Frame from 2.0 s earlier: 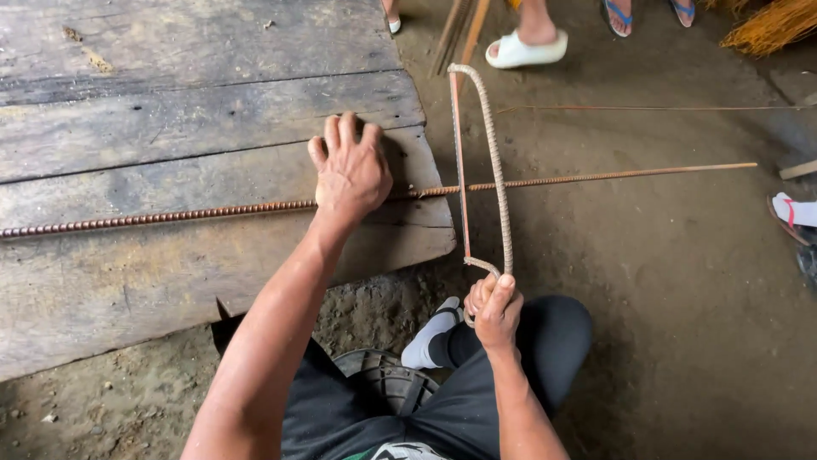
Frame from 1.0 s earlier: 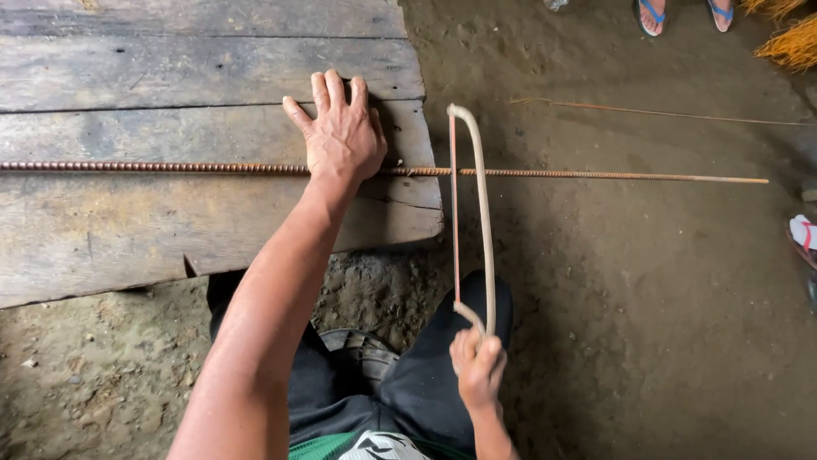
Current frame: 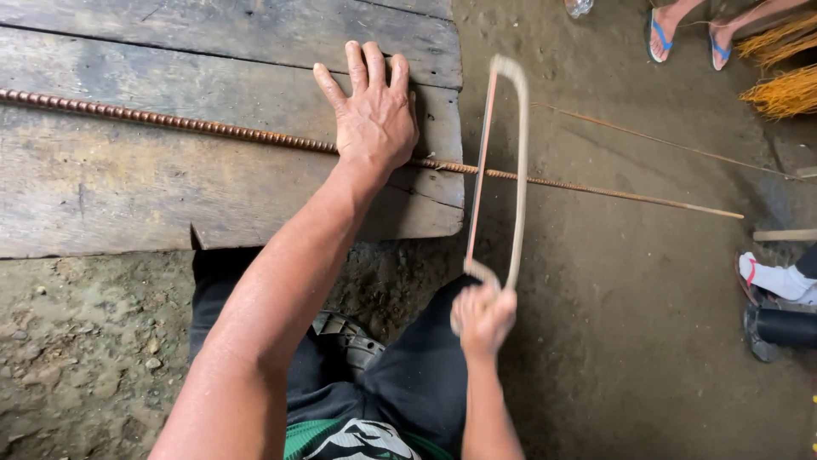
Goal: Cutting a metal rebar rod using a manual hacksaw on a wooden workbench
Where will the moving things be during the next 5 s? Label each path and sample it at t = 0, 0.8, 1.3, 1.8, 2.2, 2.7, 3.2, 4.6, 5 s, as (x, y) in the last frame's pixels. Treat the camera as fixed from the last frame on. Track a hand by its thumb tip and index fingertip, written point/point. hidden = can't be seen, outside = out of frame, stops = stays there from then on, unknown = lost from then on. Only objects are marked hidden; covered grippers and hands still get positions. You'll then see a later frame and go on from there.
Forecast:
hacksaw with bent rebar frame: (522, 181) (526, 150) (492, 266) (515, 193) (522, 166) (506, 267) (514, 212) (526, 178) (527, 174)
left hand: (393, 101)/(393, 59) (403, 97)/(396, 62) (405, 93)/(391, 57) (397, 95)/(390, 59) (394, 98)/(392, 58) (381, 114)/(391, 61) (385, 106)/(389, 69) stops
right hand: (505, 299)/(478, 315) (504, 258)/(467, 249) (470, 378)/(461, 390) (496, 311)/(457, 279) (481, 286)/(464, 276) (497, 378)/(469, 376) (504, 337)/(475, 349) (507, 306)/(471, 304) (530, 290)/(496, 316)

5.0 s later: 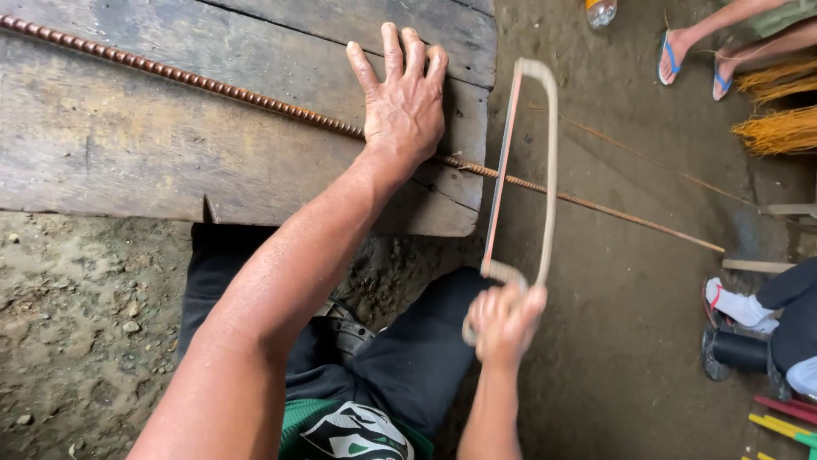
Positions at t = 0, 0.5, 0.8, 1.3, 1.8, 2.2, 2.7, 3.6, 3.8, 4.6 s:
hacksaw with bent rebar frame: (551, 181) (543, 258) (568, 97) (545, 245) (548, 214) (572, 112) (540, 251) (544, 145) (557, 115) (544, 150)
left hand: (416, 92)/(428, 50) (416, 90)/(427, 48) (420, 86)/(429, 49) (421, 88)/(429, 49) (417, 87)/(427, 47) (421, 84)/(429, 47) (419, 90)/(432, 48) (418, 118)/(439, 64) (409, 116)/(430, 48) (422, 99)/(428, 58)
right hand: (540, 298)/(501, 319) (537, 375)/(500, 394) (565, 204)/(526, 238) (536, 356)/(499, 379) (531, 328)/(496, 347) (559, 221)/(521, 250) (527, 365)/(491, 383) (505, 247)/(486, 249) (533, 212)/(505, 226) (514, 266)/(487, 249)

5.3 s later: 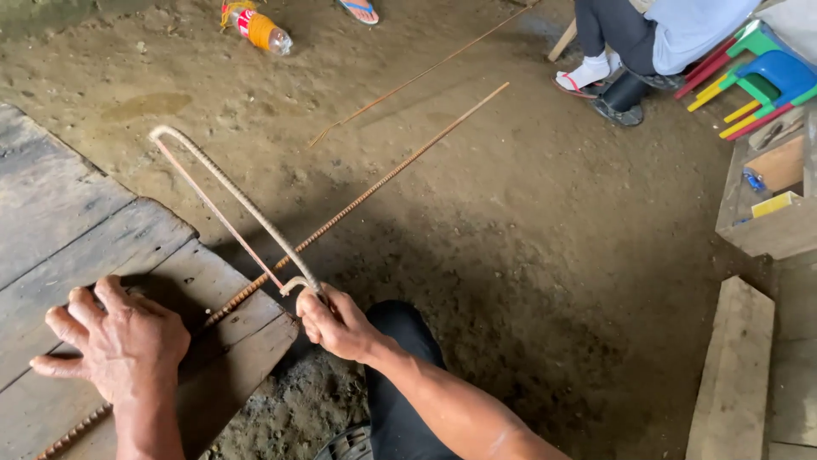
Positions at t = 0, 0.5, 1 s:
hacksaw with bent rebar frame: (248, 206) (252, 226) (302, 277)
right hand: (301, 303)/(312, 317) (341, 326)/(340, 352) (382, 359)/(370, 382)

